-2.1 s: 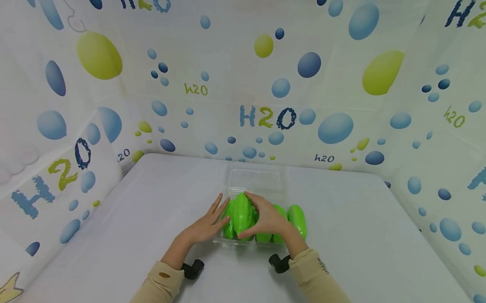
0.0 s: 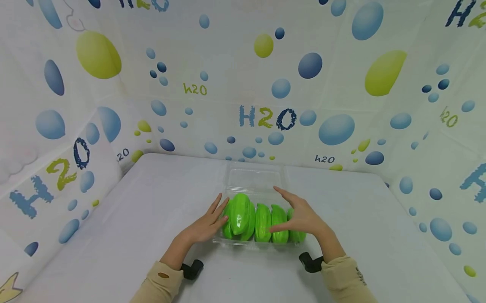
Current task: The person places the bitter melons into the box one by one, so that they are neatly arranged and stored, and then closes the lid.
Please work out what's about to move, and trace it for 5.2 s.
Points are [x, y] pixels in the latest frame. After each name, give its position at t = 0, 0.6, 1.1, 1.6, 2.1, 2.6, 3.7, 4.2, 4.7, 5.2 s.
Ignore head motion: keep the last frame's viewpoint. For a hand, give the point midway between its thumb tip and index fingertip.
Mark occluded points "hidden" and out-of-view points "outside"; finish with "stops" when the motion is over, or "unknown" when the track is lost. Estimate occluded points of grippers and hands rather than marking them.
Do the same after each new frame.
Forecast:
green bitter melon: [297, 224] [297, 224] [297, 224] [297, 224] [297, 224] [297, 224] [298, 223] [306, 218] [307, 214] [302, 212]
right hand: [265, 207] [282, 209] [291, 211] [294, 215] [292, 220] [290, 222] [290, 222] [297, 217] [299, 214] [293, 211]

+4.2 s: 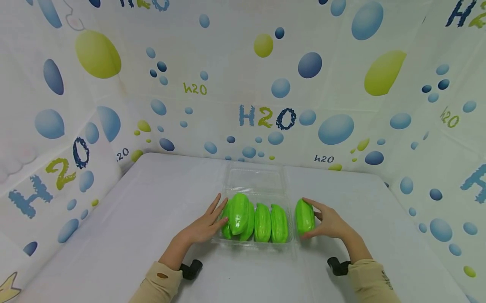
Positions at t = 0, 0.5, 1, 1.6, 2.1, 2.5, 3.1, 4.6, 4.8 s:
green bitter melon: [305, 218] [307, 214] [301, 212] [290, 211] [279, 213] [274, 215] stops
right hand: [297, 217] [298, 214] [293, 211] [281, 210] [271, 211] [265, 214] [262, 216] [285, 182] [285, 180]

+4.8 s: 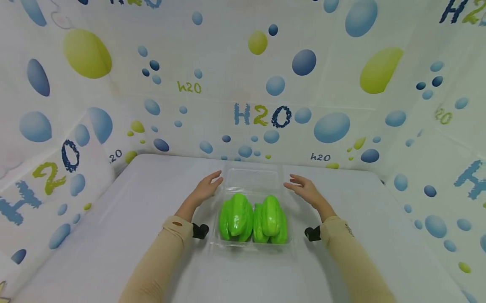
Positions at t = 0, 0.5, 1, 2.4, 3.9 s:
left hand: [215, 175] [215, 178] [216, 172] [208, 220] [212, 235]
right hand: [281, 179] [278, 183] [280, 176] [288, 210] [291, 238]

